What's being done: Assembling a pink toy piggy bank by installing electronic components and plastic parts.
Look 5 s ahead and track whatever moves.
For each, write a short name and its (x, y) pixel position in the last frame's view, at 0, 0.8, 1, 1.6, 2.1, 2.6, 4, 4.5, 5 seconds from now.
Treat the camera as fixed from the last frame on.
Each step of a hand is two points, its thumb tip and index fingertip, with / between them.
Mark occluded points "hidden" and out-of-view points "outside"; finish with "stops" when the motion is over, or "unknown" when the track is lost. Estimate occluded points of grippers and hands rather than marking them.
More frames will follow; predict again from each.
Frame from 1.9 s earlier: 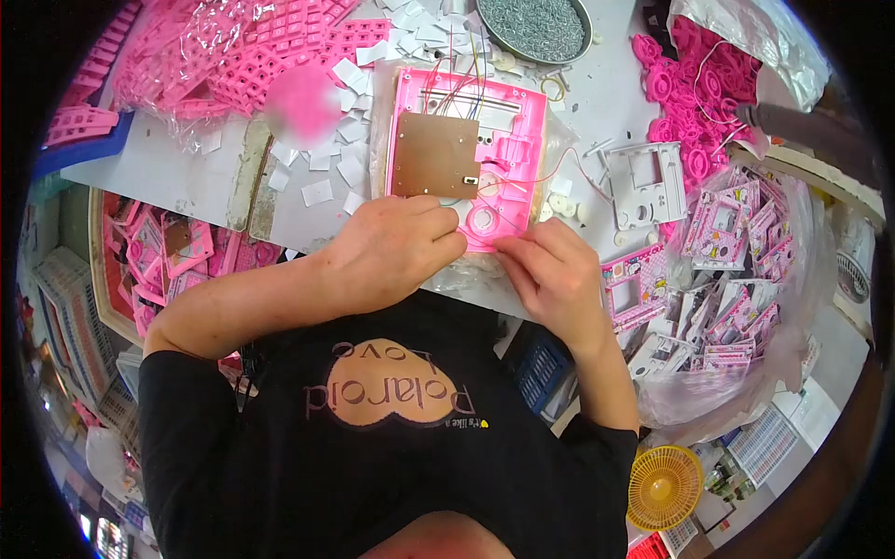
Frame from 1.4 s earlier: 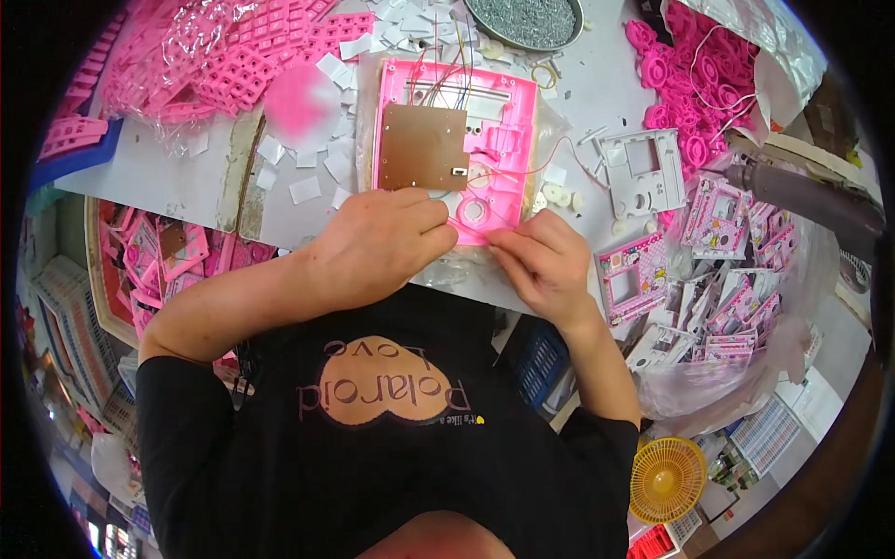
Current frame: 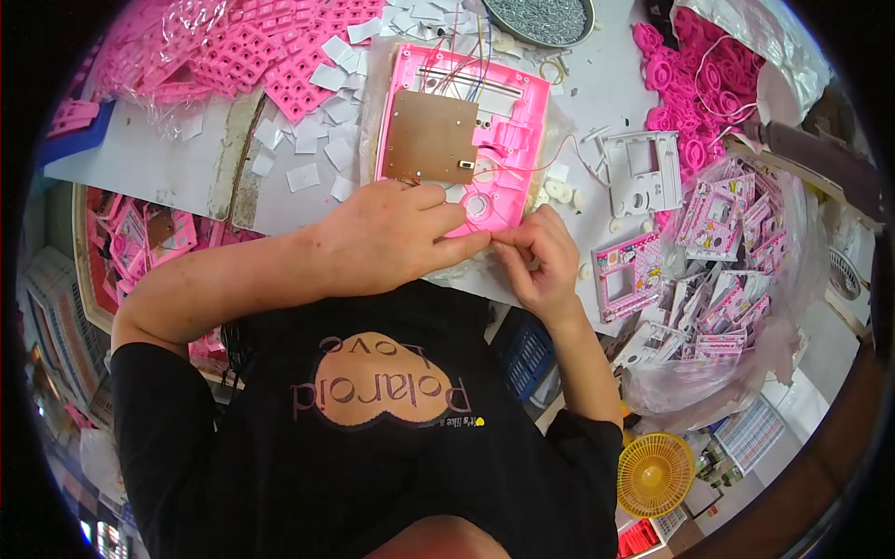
pink housing with brown circuit board: (461, 140) (450, 146) (449, 153) (450, 164) (449, 158) (450, 158) (454, 157) (456, 153) (449, 190)
left hand: (434, 253)/(485, 239) (433, 256)/(493, 236) (431, 256)/(478, 234) (455, 85)/(444, 70) (414, 91)/(410, 81) (413, 100)/(416, 89) (459, 85)/(473, 65) (464, 95)/(463, 83) (452, 154)/(463, 135)
right hand: (494, 245)/(500, 235) (479, 103)/(492, 92) (448, 91)/(458, 86) (489, 85)/(495, 90) (465, 76)/(472, 85) (423, 82)/(446, 82) (502, 97)/(514, 87) (489, 170)/(488, 161) (482, 161)/(494, 159)

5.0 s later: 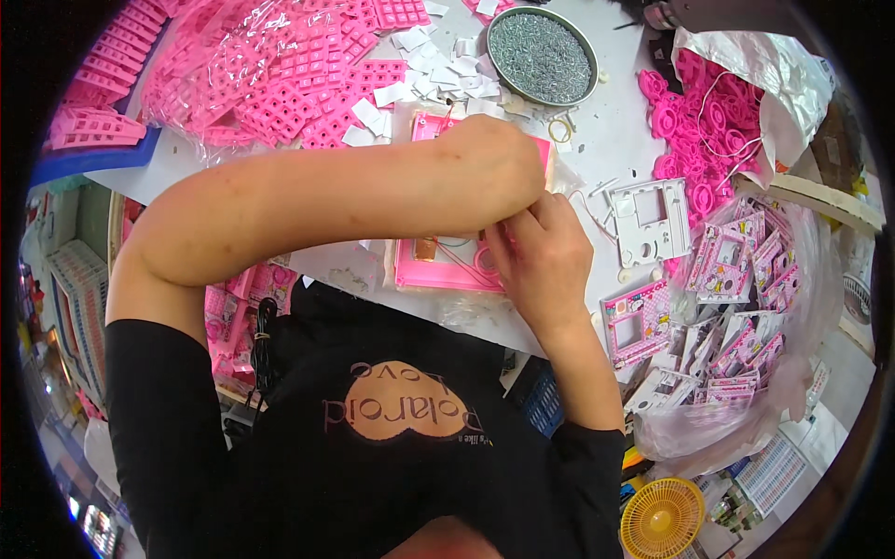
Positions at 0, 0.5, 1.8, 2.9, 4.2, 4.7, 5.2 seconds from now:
pink housing with brown circuit board: (464, 243) (467, 214) (473, 222) (468, 208) (470, 205) (465, 228) (467, 227)
black plastic mechanism: hidden hidden hidden hidden outside (459, 194) (459, 202)
left hand: (468, 210)/(479, 192) (478, 153)/(478, 147) (479, 162)/(478, 156) (469, 123)/(451, 111) (447, 161)/(454, 145) (443, 158)/(448, 147) (441, 162)/(439, 151)
right hand: (494, 217)/(504, 216) (513, 204)/(516, 199) (518, 211)/(507, 186) (514, 209)/(504, 169) (579, 13)/outside (474, 191)/(493, 140) (482, 229)/(494, 172)

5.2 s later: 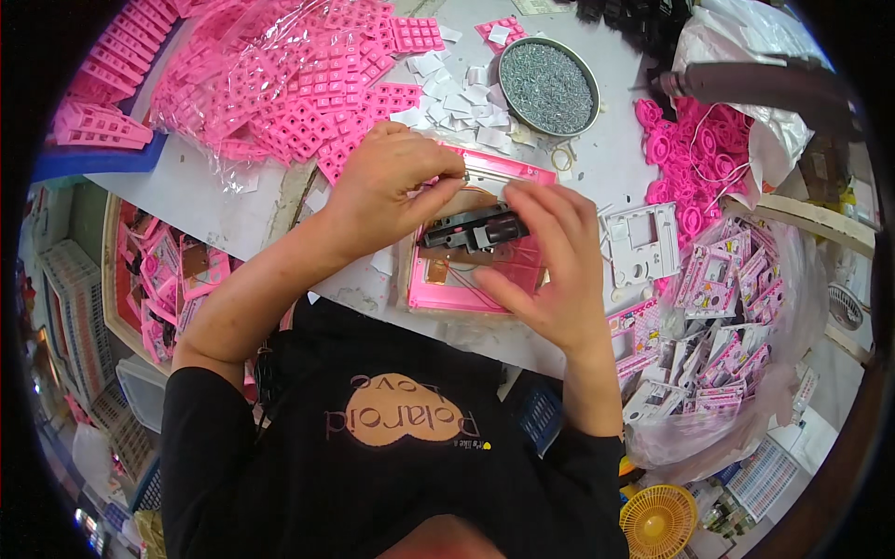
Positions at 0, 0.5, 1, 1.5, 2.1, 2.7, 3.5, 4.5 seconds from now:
black plastic mechanism: (473, 228) (486, 204) (487, 199) (483, 199) (475, 196) (477, 202) (508, 210) (485, 203)
electric screwdriver: (762, 87) (762, 87) (762, 87) (762, 87) (762, 87) (762, 87) (747, 190) (676, 244)
left hand: (455, 189)/(454, 178) (456, 198)/(464, 187) (468, 175)/(470, 165) (462, 178)/(464, 170) (477, 168)/(469, 157) (478, 159)/(470, 152) (522, 173)/(528, 160) (458, 225)/(470, 183)
right hand: (492, 254)/(507, 202) (507, 221)/(520, 180) (510, 224)/(518, 185) (512, 223)/(507, 180) (506, 217)/(499, 175) (509, 236)/(518, 173) (698, 186)/(702, 117) (541, 191)/(567, 155)

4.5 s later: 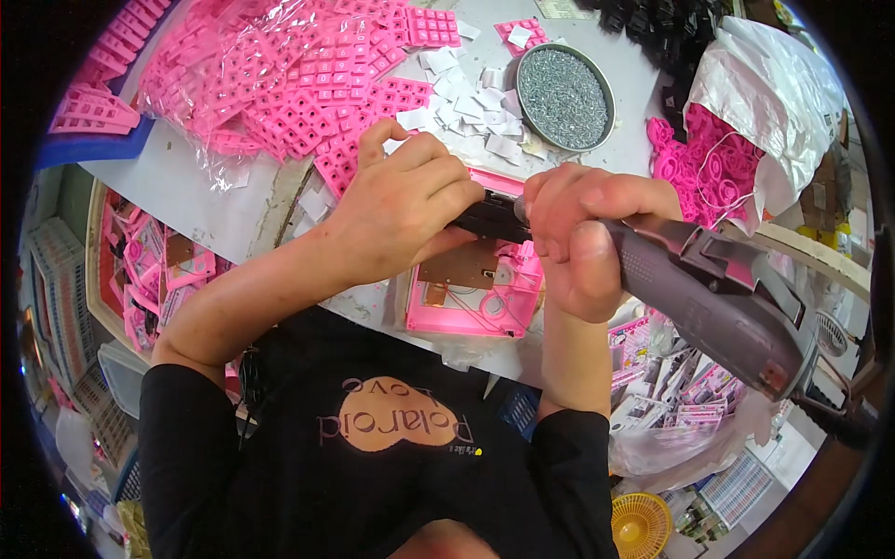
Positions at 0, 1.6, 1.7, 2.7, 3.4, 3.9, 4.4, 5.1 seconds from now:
black plastic mechanism: (489, 217) (509, 170) (509, 170) (495, 195) (504, 194) (520, 204) (521, 203) (506, 199)
electric screwdriver: (685, 286) (812, 233) (812, 233) (812, 233) (812, 233) (767, 239) (712, 310) (715, 366)
left hand: (459, 237)/(476, 196) (449, 237)/(466, 165) (449, 235)/(468, 164) (448, 211)/(468, 189) (452, 219)/(475, 188) (481, 214)/(509, 192) (482, 215)/(510, 192) (501, 270)/(508, 256)
right hand: (563, 227)/(594, 192) (532, 146)/(523, 179) (532, 147)/(523, 174) (531, 225)/(527, 177) (534, 212)/(526, 167) (751, 213)/(762, 157) (647, 261)/(665, 235) (695, 401)/(715, 344)

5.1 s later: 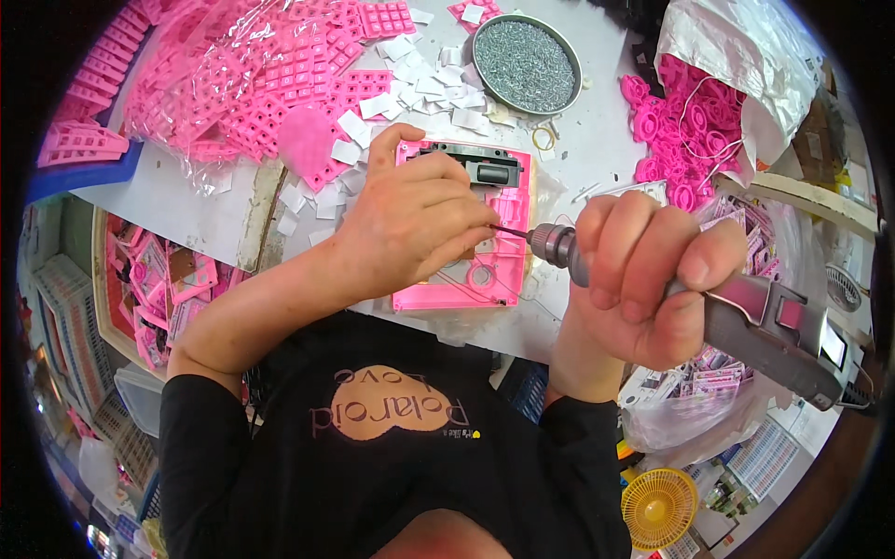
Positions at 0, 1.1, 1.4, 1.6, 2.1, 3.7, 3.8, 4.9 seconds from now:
pink housing with brown circuit board: (466, 235) (463, 224) (182, 251) (175, 311) hidden hidden hidden hidden
black plastic mechanism: (473, 166) (495, 165) (120, 220) (158, 322) hidden hidden hidden hidden
electric screwdriver: (706, 300) (724, 108) (812, 193) stops
pink plastic wheel knob: hidden hidden hidden (668, 155) (487, 294) (486, 238) stops
pink plastic wheel knob: hidden hidden hidden (625, 130) (566, 154) stops
empty pink housing panel: hidden hidden hidden hidden hidden (174, 46) (261, 96) (488, 235)
Hello Kitty faceplate with white back: (638, 225) (638, 225) (638, 225) (638, 225) (638, 225) (638, 225) (638, 225) (480, 264)
left hand: (478, 238)/(480, 222) (470, 181)/(494, 150) (124, 248)/(117, 181) (127, 300)/(113, 247) (480, 303)/(477, 286) unknown
right hand: (682, 337)/(698, 271) (657, 77)/(613, 53) (637, 119)/(658, 111) (663, 148)/(676, 135) (503, 282)/(510, 271) (695, 252)/(710, 244) (668, 229)/(683, 214) (493, 354)/(484, 341)

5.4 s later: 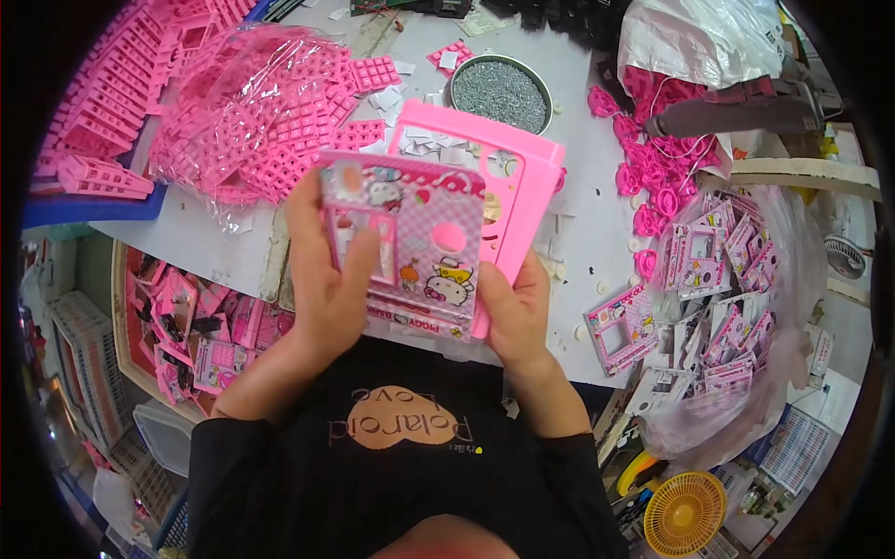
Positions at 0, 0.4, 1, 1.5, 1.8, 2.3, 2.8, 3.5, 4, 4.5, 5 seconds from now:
empty pink housing panel: (489, 210) (447, 234) (437, 239) (414, 213) (414, 207) (414, 198) (421, 205) (427, 202) (427, 197) (430, 198) (450, 192)
Hello Kitty faceplate with white back: (403, 245) (412, 251) (412, 256) (399, 226) (403, 226) (388, 212) (370, 221) (382, 219) (383, 209) (393, 213) (430, 212)
left hand: (383, 235)/(332, 156) (417, 275)/(338, 152) (409, 261)/(342, 161) (319, 166)/(356, 160) (296, 159)/(350, 155) (295, 154)/(348, 155) (307, 168)/(351, 157) (400, 228)/(324, 130) (411, 225)/(329, 107) (375, 143)/(350, 102) (310, 132)/(357, 157)
right hand: (482, 269)/(473, 225) (491, 279)/(467, 215) (431, 321)/(434, 227) (451, 318)/(452, 233) (457, 326)/(449, 251) (441, 329)/(448, 244) (432, 331)/(434, 256) (426, 322)/(429, 272) (411, 308)/(425, 270) (417, 305)/(425, 263) (465, 308)/(466, 249)

